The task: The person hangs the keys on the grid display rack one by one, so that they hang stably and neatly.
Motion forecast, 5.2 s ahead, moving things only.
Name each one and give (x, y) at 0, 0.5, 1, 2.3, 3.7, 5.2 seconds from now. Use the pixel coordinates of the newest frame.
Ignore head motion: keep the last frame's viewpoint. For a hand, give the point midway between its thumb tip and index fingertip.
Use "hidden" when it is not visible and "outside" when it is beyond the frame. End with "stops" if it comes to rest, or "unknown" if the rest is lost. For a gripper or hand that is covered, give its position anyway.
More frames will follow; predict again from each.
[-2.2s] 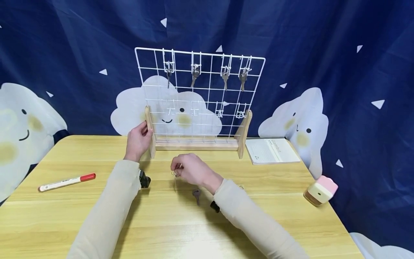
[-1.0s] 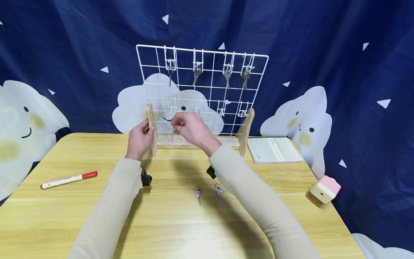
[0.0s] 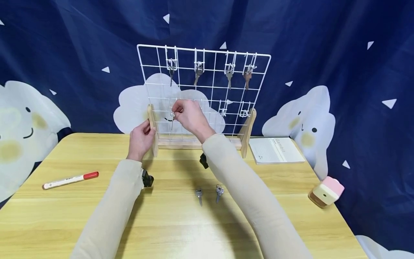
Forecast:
silver key with ring: (199, 196) (199, 196) (199, 196) (199, 195) (203, 172) (198, 127)
right hand: (173, 113) (177, 117) (191, 143) (196, 192) (201, 167) (198, 120)

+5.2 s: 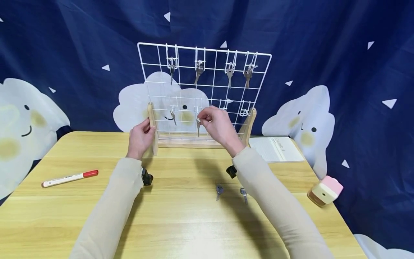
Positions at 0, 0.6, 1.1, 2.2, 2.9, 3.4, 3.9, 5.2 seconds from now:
metal key with ring: (219, 191) (219, 191) (219, 191) (219, 191) (219, 191) (219, 191) (219, 192) (222, 165)
right hand: (198, 119) (199, 111) (198, 111) (218, 155) (220, 178) (219, 183) (217, 185) (222, 160)

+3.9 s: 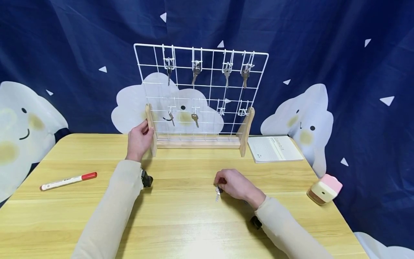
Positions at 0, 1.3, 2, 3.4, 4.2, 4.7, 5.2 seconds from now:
metal key with ring: (218, 193) (221, 165) (225, 139) (221, 119) stops
right hand: (216, 186) (221, 160) (226, 132) (227, 113) (231, 145) (237, 168) (240, 179)

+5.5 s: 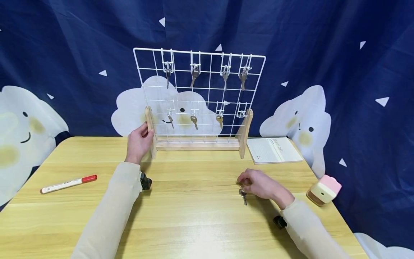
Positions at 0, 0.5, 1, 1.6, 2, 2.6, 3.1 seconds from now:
metal key with ring: (243, 195) (242, 193) (238, 190) (235, 180) (237, 170) (240, 153) (245, 138)
right hand: (239, 187) (241, 192) (238, 186) (237, 175) (238, 165) (242, 146) (246, 130)

